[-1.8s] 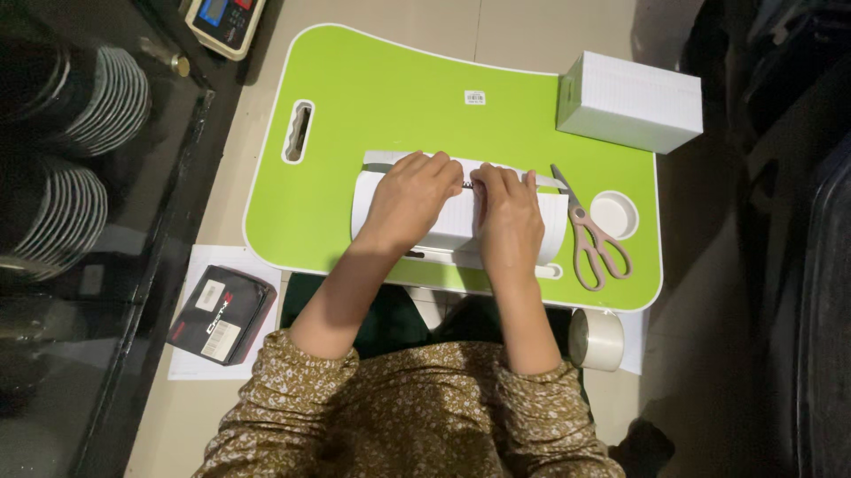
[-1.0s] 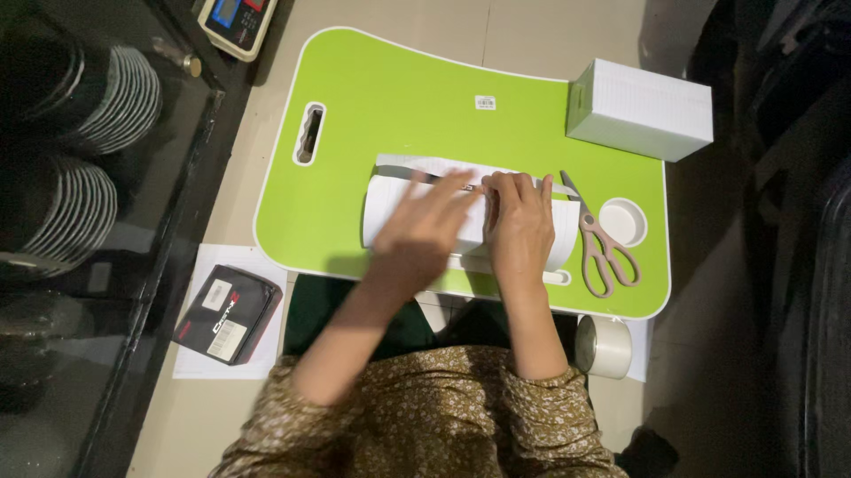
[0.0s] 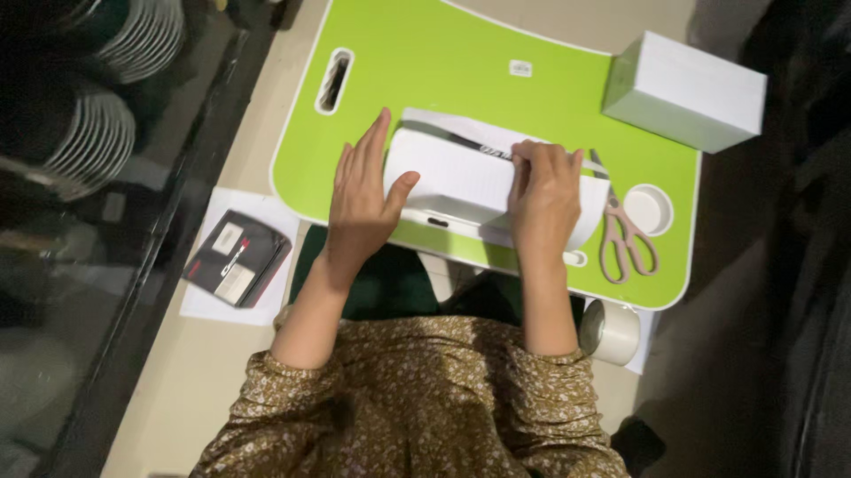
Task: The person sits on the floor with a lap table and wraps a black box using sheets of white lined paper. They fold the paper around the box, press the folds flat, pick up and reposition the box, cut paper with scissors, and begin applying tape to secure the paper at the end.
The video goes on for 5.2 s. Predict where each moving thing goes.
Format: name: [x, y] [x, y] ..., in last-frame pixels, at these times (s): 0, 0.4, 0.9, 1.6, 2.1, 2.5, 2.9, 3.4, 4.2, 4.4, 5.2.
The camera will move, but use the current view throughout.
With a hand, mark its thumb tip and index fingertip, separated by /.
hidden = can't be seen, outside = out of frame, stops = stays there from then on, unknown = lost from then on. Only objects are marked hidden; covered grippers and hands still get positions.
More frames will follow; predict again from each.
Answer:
white lined paper sheet: [481, 183] [489, 180] [489, 182] [489, 185] [491, 190] [489, 197] [491, 198] [491, 196] [501, 197] stops
left hand: [419, 175]/[388, 116] [407, 212]/[394, 186] [361, 187]/[370, 184] [425, 203]/[433, 193] [493, 204]/[498, 173] [479, 183]/[469, 159] [475, 174]/[475, 150] [478, 170]/[475, 160] [501, 209]/[504, 163] stops
right hand: [521, 154]/[522, 151] [532, 155]/[530, 149] [531, 161]/[532, 161] [524, 157]/[525, 154] [510, 167]/[518, 161] [505, 178]/[522, 172] [505, 175]/[527, 165] [505, 176]/[524, 168] [514, 168]/[520, 159] [514, 168]/[520, 161] [538, 177]/[563, 146]

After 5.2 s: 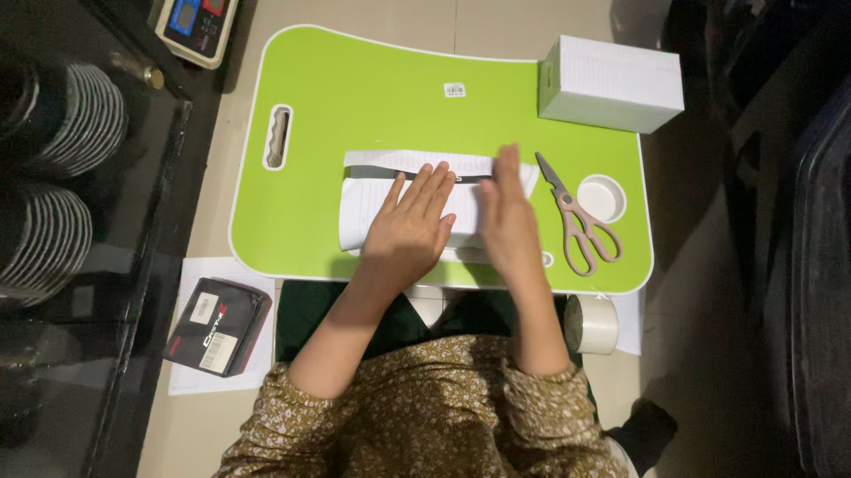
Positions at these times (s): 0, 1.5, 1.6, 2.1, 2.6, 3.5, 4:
black Orion box: [461, 179] [461, 179] [461, 179] [451, 172] [452, 118] [440, 129] [440, 129]
white lined paper sheet: [452, 203] [444, 245] [444, 244] [447, 229] [449, 179] [417, 185] [417, 185]
left hand: [450, 217]/[449, 175] [414, 312]/[426, 250] [390, 304]/[418, 263] [393, 278]/[412, 247] [435, 239]/[428, 202] [285, 296]/[265, 275] [331, 310]/[309, 281]
right hand: [486, 180]/[505, 147] [565, 271]/[580, 240] [562, 277]/[570, 250] [523, 322]/[540, 272] [497, 296]/[499, 264] [430, 310]/[424, 299] [367, 356]/[347, 333]

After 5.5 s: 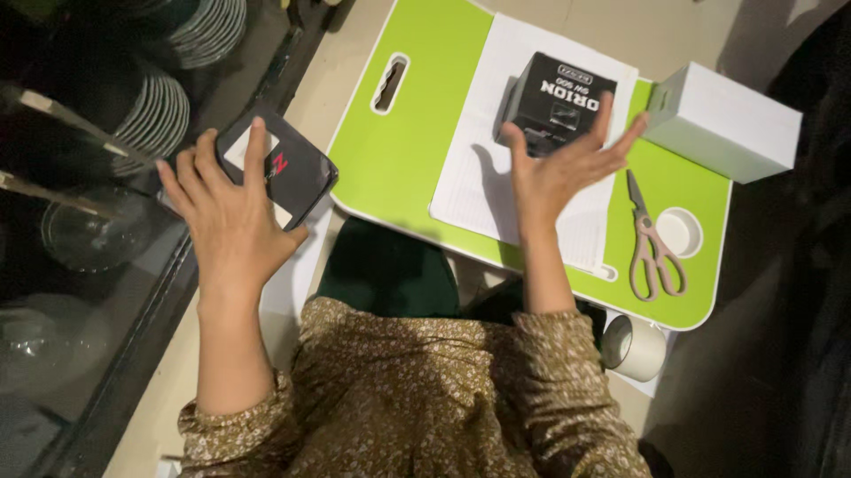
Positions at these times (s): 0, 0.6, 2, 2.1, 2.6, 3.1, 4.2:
black Orion box: [558, 106] [576, 99] [358, 103] [362, 97] [310, 112] stops
black and red box with barcode stickers: [277, 167] [439, 140] [478, 152] [478, 152] [478, 152] [488, 134] [493, 117]
left hand: [308, 234]/[257, 123] [439, 214]/[453, 85] [388, 153]/[283, 118] [392, 153]/[293, 109] [443, 225]/[438, 216] [458, 245]/[455, 230] [459, 212]/[455, 197]
right hand: [504, 127]/[611, 100] [529, 115]/[627, 91] [525, 202]/[561, 177] [533, 212]/[562, 190] [489, 206]/[560, 163] [428, 187]/[501, 117] [468, 177]/[560, 134]

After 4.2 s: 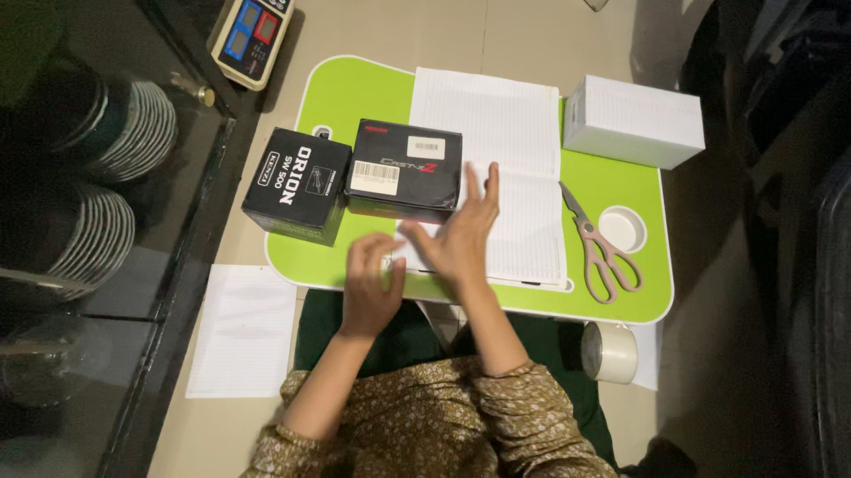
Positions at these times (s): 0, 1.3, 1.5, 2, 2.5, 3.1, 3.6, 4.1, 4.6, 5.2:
black and red box with barcode stickers: [406, 169] [481, 156] [478, 153] [484, 157] [457, 180] stops
white lined paper sheet: [487, 173] [487, 173] [487, 173] [487, 173] [480, 202] [468, 237] [466, 214] [463, 210] [458, 205] [452, 208]
left hand: [404, 257]/[398, 244] [393, 202]/[380, 164] [416, 213]/[404, 176] [430, 218]/[426, 175] [426, 275]/[419, 222] [421, 239]/[414, 235] [439, 209]/[430, 207] [424, 202]/[427, 189] [487, 265]/[485, 213] [486, 264]/[482, 214]
right hand: [402, 225]/[471, 168] [488, 207]/[538, 169] [497, 206]/[540, 167] [514, 209]/[536, 188] [491, 271]/[500, 240] [507, 240]/[516, 234] [498, 198]/[510, 200] [483, 200]/[498, 193] [489, 198]/[498, 192] [470, 142]/[470, 142]

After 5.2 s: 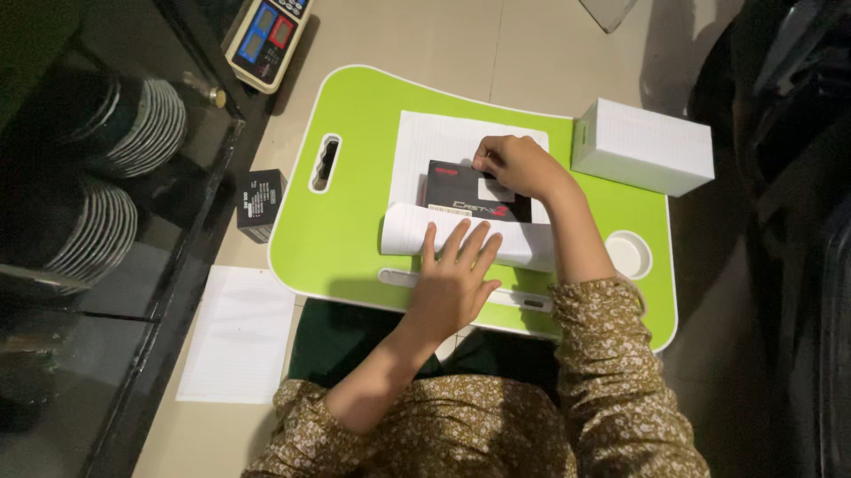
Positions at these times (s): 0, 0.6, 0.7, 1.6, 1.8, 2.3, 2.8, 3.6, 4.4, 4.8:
white lined paper sheet: [468, 226] [468, 225] [469, 224] [474, 190] [474, 191] [487, 238] [466, 264] [462, 258] stops
folded white lined paper sheet: [238, 333] [238, 333] [238, 333] [238, 333] [238, 333] [238, 333] [238, 333] [235, 329] [233, 320] [257, 298]
left hand: [499, 282]/[498, 233] [499, 281]/[498, 234] [498, 282]/[498, 233] [492, 285]/[492, 239] [489, 286]/[489, 241] [472, 293]/[480, 254] [421, 319]/[428, 302] [294, 333]/[259, 317] [261, 326]/[257, 330] [273, 320]/[274, 322]
right hand: [486, 162]/[485, 161] [479, 135]/[486, 121] [486, 134]/[489, 123] [499, 227]/[483, 194] [497, 225]/[485, 198] [496, 246]/[496, 224] [461, 294]/[457, 286] [390, 340]/[385, 337] stops

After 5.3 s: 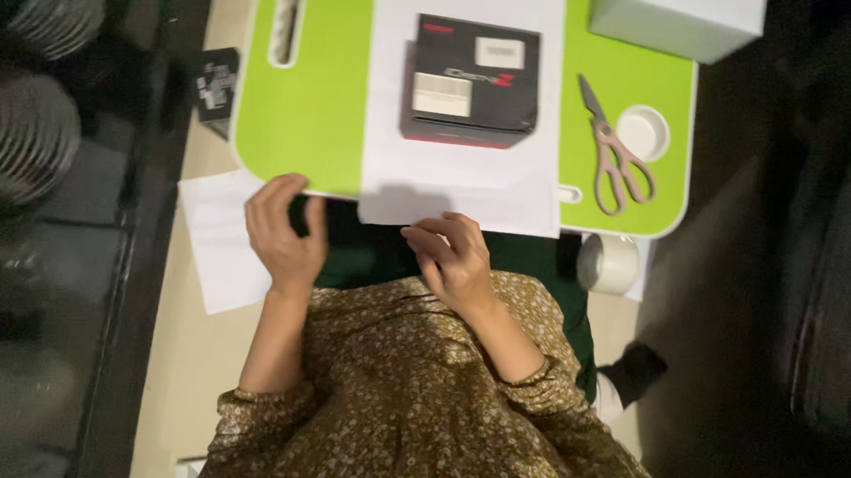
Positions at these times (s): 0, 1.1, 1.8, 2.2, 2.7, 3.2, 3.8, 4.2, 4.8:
folded white lined paper sheet: [642, 270] [621, 254] [621, 252] [666, 243] [760, 189] [539, 170] [461, 114] [447, 116] [431, 121]
left hand: [317, 192]/[301, 179] [527, 337]/[549, 310] [532, 334]/[548, 306] [521, 335]/[540, 310] [534, 349]/[559, 329] [443, 191]/[461, 167] [326, 142]/[329, 114] [305, 133]/[287, 91] [319, 156]/[304, 101]
right hand: [420, 243]/[413, 229] [622, 271]/[639, 273] [620, 288]/[625, 296] [687, 276]/[695, 284] [818, 252]/[819, 267] [443, 227]/[442, 224] [452, 243]/[477, 204] [535, 211]/[597, 179] [595, 199]/[580, 190]

